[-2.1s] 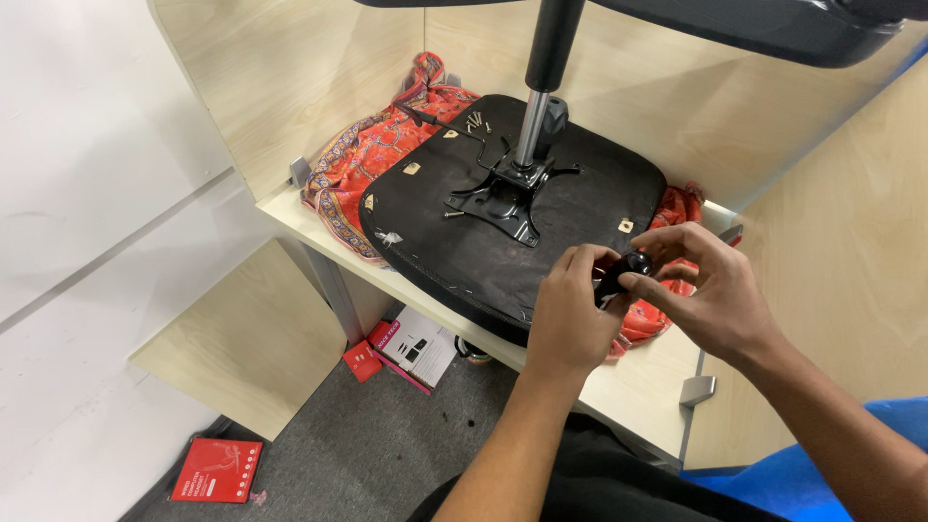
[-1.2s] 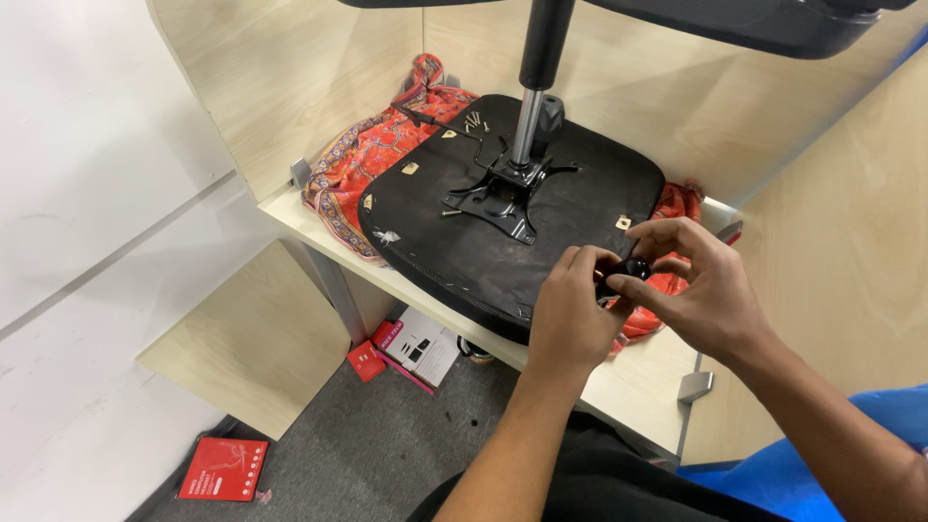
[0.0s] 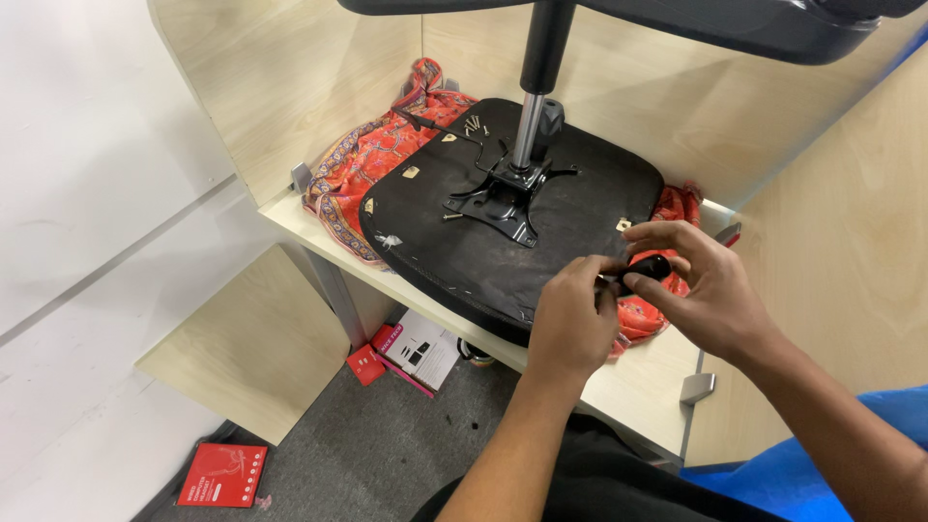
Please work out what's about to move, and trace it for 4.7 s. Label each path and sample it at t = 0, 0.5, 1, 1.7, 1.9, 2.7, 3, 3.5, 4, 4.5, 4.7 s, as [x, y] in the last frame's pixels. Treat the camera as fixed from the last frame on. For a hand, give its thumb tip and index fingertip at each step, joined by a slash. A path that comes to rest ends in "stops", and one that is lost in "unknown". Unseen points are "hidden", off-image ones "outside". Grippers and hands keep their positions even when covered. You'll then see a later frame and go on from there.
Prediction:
black-handled screwdriver: [638, 273] [640, 292] [615, 260] [612, 261] [618, 261] [608, 264] [614, 265] stops
left hand: [618, 284]/[619, 267] [661, 316]/[646, 288] [620, 282]/[608, 227] [622, 279]/[617, 241] [623, 283]/[623, 235] [619, 282]/[612, 249] [619, 285]/[613, 246] [618, 284]/[598, 235] [619, 285]/[604, 245] [622, 290]/[609, 250] [621, 287]/[608, 255]
right hand: [632, 282]/[634, 238] [630, 248]/[631, 241] [612, 276]/[617, 238] [618, 271]/[635, 239] [618, 275]/[632, 242] [613, 278]/[619, 244] [622, 274]/[619, 241] [613, 284]/[618, 245] [616, 281]/[624, 246] [613, 281]/[625, 243] [611, 287]/[621, 249]

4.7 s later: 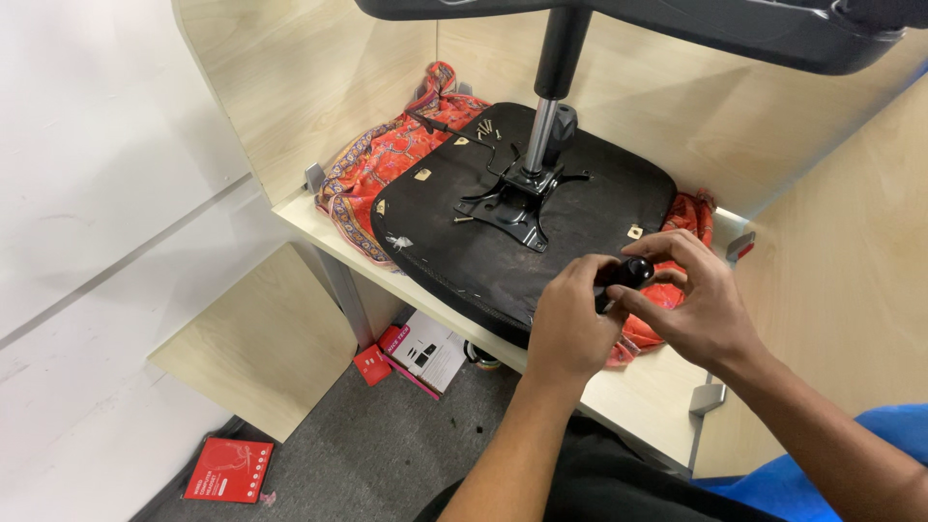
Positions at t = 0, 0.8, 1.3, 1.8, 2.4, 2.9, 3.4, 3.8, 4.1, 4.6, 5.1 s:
right hand: [619, 294]/[630, 257] [625, 287]/[637, 254] [627, 288]/[635, 255] [626, 288]/[630, 261] [633, 287]/[632, 248] [643, 280]/[634, 249] [633, 286]/[635, 255] [631, 285]/[634, 248] [641, 280]/[635, 242] [634, 283]/[630, 244] [628, 289]/[633, 255]

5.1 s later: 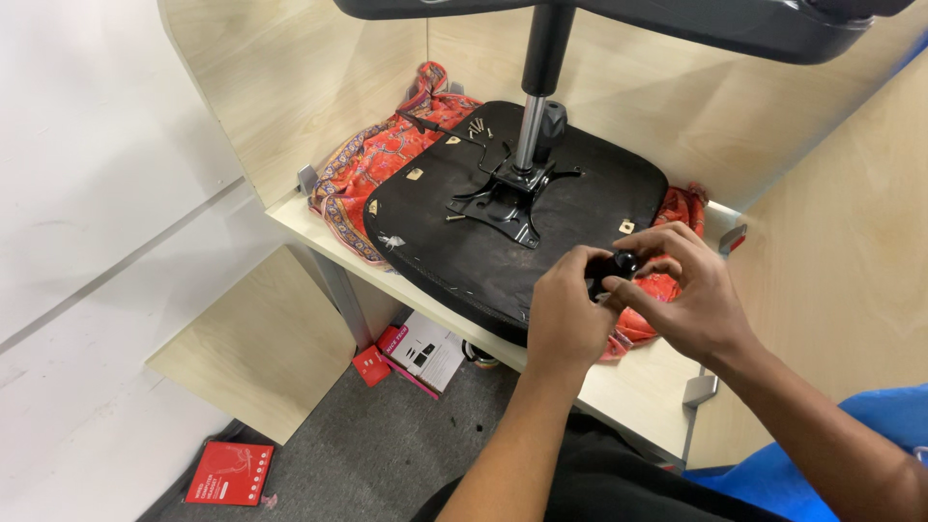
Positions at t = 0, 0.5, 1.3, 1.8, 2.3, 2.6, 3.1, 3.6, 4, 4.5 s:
left hand: [626, 290]/[607, 263] [636, 291]/[613, 260] [632, 293]/[610, 262] [638, 290]/[616, 257] [634, 290]/[621, 248] [628, 286]/[609, 259] [632, 287]/[622, 242] [636, 291]/[629, 249] [630, 292]/[622, 247] [628, 290]/[617, 253]

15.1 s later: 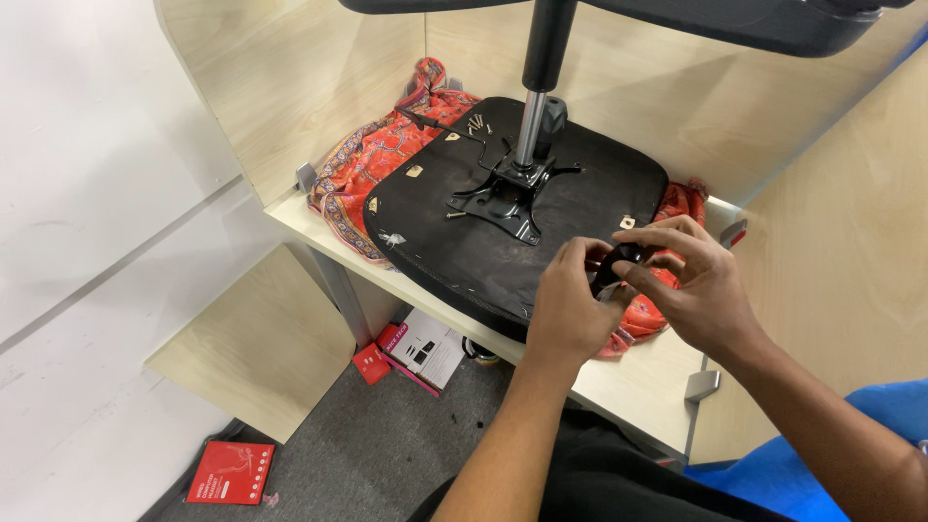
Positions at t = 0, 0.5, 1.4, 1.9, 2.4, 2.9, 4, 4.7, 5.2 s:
left hand: [624, 282]/[606, 250] [627, 282]/[616, 246] [621, 280]/[608, 250] [623, 276]/[598, 247] [625, 271]/[613, 233] [622, 274]/[602, 245] [622, 275]/[612, 230] [625, 276]/[603, 245] [623, 281]/[618, 240]
right hand: [621, 270]/[618, 236] [635, 263]/[619, 235] [620, 270]/[613, 237] [616, 274]/[611, 239] [626, 259]/[613, 230] [621, 270]/[615, 235] [625, 265]/[616, 230] [625, 272]/[620, 236] [639, 263]/[624, 235]

